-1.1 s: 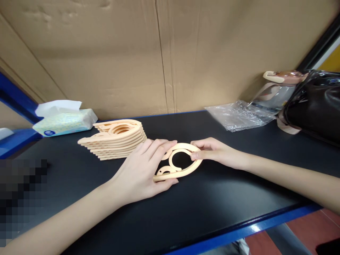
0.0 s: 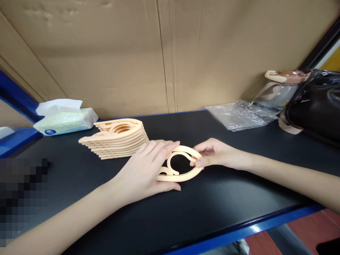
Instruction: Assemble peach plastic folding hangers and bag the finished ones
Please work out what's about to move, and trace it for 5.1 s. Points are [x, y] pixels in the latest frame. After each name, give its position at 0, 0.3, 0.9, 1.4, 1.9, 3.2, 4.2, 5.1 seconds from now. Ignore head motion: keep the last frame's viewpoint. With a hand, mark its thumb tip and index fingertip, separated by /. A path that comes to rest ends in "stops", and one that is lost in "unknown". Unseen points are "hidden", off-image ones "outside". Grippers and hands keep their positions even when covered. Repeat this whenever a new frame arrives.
peach folding hanger: [178, 164] [178, 165] [125, 111] [113, 123] [115, 126] stops
clear plastic bag: [238, 115] [238, 115] [238, 115] [238, 115] [238, 115] [238, 115] [222, 124] [217, 158]
left hand: [181, 188]/[180, 145] [179, 186]/[181, 146] [134, 129]/[127, 94] [117, 129]/[118, 112] [120, 135]/[122, 117] [175, 176]/[183, 156] [168, 160]/[177, 143] [176, 177]/[185, 166]
right hand: [193, 167]/[193, 168] [194, 169]/[194, 168] [192, 144]/[188, 154] [190, 152]/[188, 159] [192, 154]/[189, 160] [191, 156]/[187, 158] [207, 135]/[212, 140] [193, 194]/[193, 188]

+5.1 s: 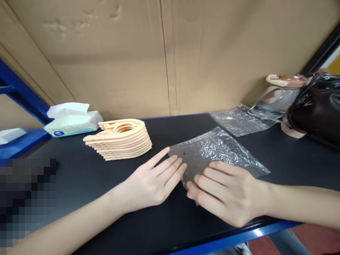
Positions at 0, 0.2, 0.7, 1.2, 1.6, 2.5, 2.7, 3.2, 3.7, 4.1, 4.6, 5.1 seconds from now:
clear plastic bag: [217, 160] [213, 160] [218, 167] [218, 170] [218, 171] [210, 170] [205, 164] [208, 165] [205, 167] [206, 168] [207, 166] [207, 165]
left hand: [178, 178]/[186, 167] [176, 182]/[186, 170] [165, 163]/[176, 154] [163, 161]/[171, 157] [162, 162]/[171, 157] [181, 186]/[175, 157] [180, 191]/[174, 151] [178, 194]/[174, 147] [179, 200]/[177, 147] [181, 201]/[179, 147] stops
right hand: [194, 195]/[193, 190] [190, 206]/[192, 192] [194, 224]/[197, 207] [193, 236]/[198, 217] [195, 238]/[200, 222] [219, 135]/[225, 141] [216, 145]/[231, 148] [202, 160]/[193, 154] [201, 188]/[180, 152] [196, 192]/[177, 162] [195, 187]/[174, 160] [195, 186]/[177, 154]

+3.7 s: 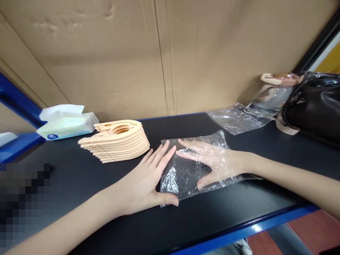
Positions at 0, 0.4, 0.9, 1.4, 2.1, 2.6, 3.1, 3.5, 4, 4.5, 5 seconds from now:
peach folding hanger: [116, 130] [116, 130] [116, 130] [116, 130] [116, 130] [116, 130] [116, 130] [116, 130] [123, 119] [179, 162] [181, 162]
left hand: [178, 200]/[175, 147] [180, 201]/[177, 147] [181, 200]/[178, 145] [181, 201]/[179, 147] [178, 201]/[173, 150] [174, 199]/[170, 151] [148, 158]/[148, 108] [111, 143]/[115, 119] [125, 136]/[117, 105] [179, 182]/[169, 142] [177, 182]/[171, 142]
right hand: [200, 188]/[178, 153] [195, 191]/[175, 162] [194, 187]/[173, 160] [194, 185]/[175, 154] [200, 178]/[182, 149] [225, 160]/[207, 142] [216, 139]/[217, 142] [212, 134]/[208, 132] [207, 133]/[201, 130] [195, 161]/[203, 165] [198, 160]/[203, 164]

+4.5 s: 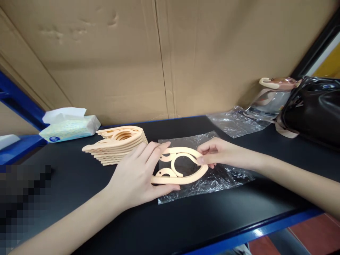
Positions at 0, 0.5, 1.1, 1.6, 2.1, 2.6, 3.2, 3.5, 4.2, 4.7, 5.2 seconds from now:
peach folding hanger: [180, 166] [181, 165] [184, 158] [190, 158] [234, 135] [220, 145] [215, 144] [209, 147] [190, 149] [184, 148] [180, 148]
left hand: [180, 185]/[170, 145] [178, 186]/[172, 145] [172, 175]/[167, 144] [176, 175]/[170, 141] [160, 166]/[169, 148] [161, 167]/[169, 150] [161, 168]/[170, 152] [161, 168]/[170, 151] [160, 169]/[174, 153] [159, 170]/[177, 157] [157, 171]/[177, 158]
right hand: [195, 164]/[203, 169] [198, 163]/[204, 168] [198, 170]/[185, 135] [196, 169]/[184, 136] [238, 142]/[223, 126] [227, 155]/[212, 140] [222, 154]/[210, 139] [216, 159]/[210, 141] [205, 155]/[204, 143] [201, 148]/[204, 139] [196, 151]/[198, 141]

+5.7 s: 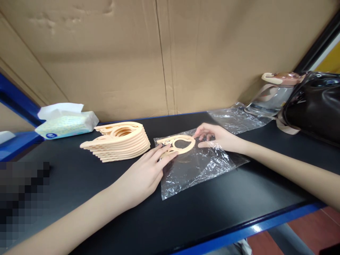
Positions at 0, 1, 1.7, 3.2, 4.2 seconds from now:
peach folding hanger: [117, 133] [117, 133] [125, 130] [182, 152] [230, 137]
left hand: [158, 167]/[178, 154] [140, 144]/[136, 114] [138, 141]/[136, 112] [168, 166]/[168, 137] [160, 190]/[166, 152]
right hand: [198, 147]/[196, 137] [211, 154]/[195, 134] [214, 138]/[201, 127] [199, 155]/[189, 135] [233, 146]/[221, 130]

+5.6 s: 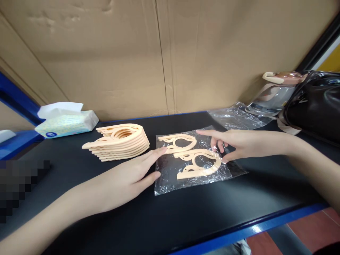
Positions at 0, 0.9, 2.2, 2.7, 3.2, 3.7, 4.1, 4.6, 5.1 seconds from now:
peach folding hanger: [199, 164] [183, 167] [181, 169] stops
peach folding hanger: [118, 135] [118, 135] [118, 135] [116, 135] [140, 134] [175, 167] [178, 164] [182, 156] [184, 157]
left hand: [158, 174]/[170, 150] [165, 182]/[167, 146] [123, 138]/[126, 111] [118, 146]/[124, 127] [145, 152]/[141, 120] [178, 185]/[175, 143] [177, 186]/[173, 141] [170, 174]/[168, 136] [175, 174]/[168, 141]
right hand: [221, 162]/[196, 133] [206, 164]/[190, 133] [211, 135]/[203, 123] [208, 137]/[202, 126] [201, 145]/[194, 139] [192, 164]/[191, 163] [195, 160]/[193, 166] [199, 153]/[200, 159] [195, 175]/[182, 137]

